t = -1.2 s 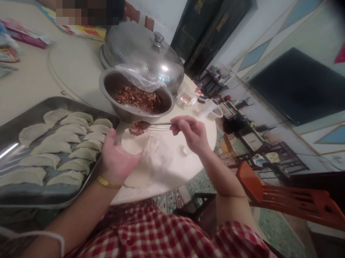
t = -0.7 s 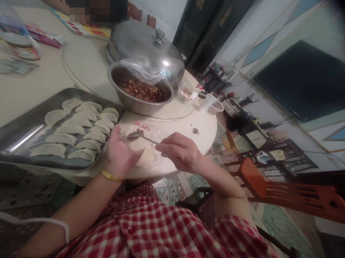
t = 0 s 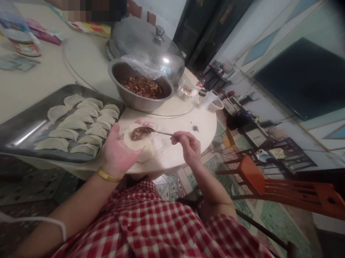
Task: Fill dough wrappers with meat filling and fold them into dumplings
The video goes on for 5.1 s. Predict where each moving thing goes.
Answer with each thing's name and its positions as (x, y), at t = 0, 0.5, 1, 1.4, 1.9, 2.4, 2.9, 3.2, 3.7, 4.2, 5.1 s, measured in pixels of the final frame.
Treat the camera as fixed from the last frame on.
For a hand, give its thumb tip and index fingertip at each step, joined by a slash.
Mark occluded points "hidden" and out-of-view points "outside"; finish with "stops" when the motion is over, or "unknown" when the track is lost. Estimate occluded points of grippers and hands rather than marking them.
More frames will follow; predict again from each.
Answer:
metal spoon: (154, 131) (156, 133) (154, 133) (153, 128) (163, 88) (161, 86) (159, 83) stops
round dough wrapper with filling: (137, 138) (136, 137) (136, 138) (136, 138) (134, 138) (135, 136) (134, 142) (150, 149) (149, 152) (143, 152) (143, 148)
left hand: (119, 124)/(140, 120) (121, 126)/(140, 121) (121, 127)/(140, 122) (121, 125)/(140, 120) (121, 126)/(137, 122) (124, 125)/(138, 122) (120, 126)/(137, 126) (143, 133)/(153, 132) (139, 135)/(153, 135) (131, 134)/(146, 130) (128, 132)/(151, 131)
right hand: (181, 135)/(174, 135) (180, 150)/(170, 145) (178, 149)/(168, 145) (178, 142)/(169, 140) (168, 79)/(164, 84) (153, 75)/(152, 80) (195, 116)/(190, 113) (203, 127)/(198, 129) (206, 130)/(194, 128) (155, 154)/(149, 140) (140, 191)/(133, 167)

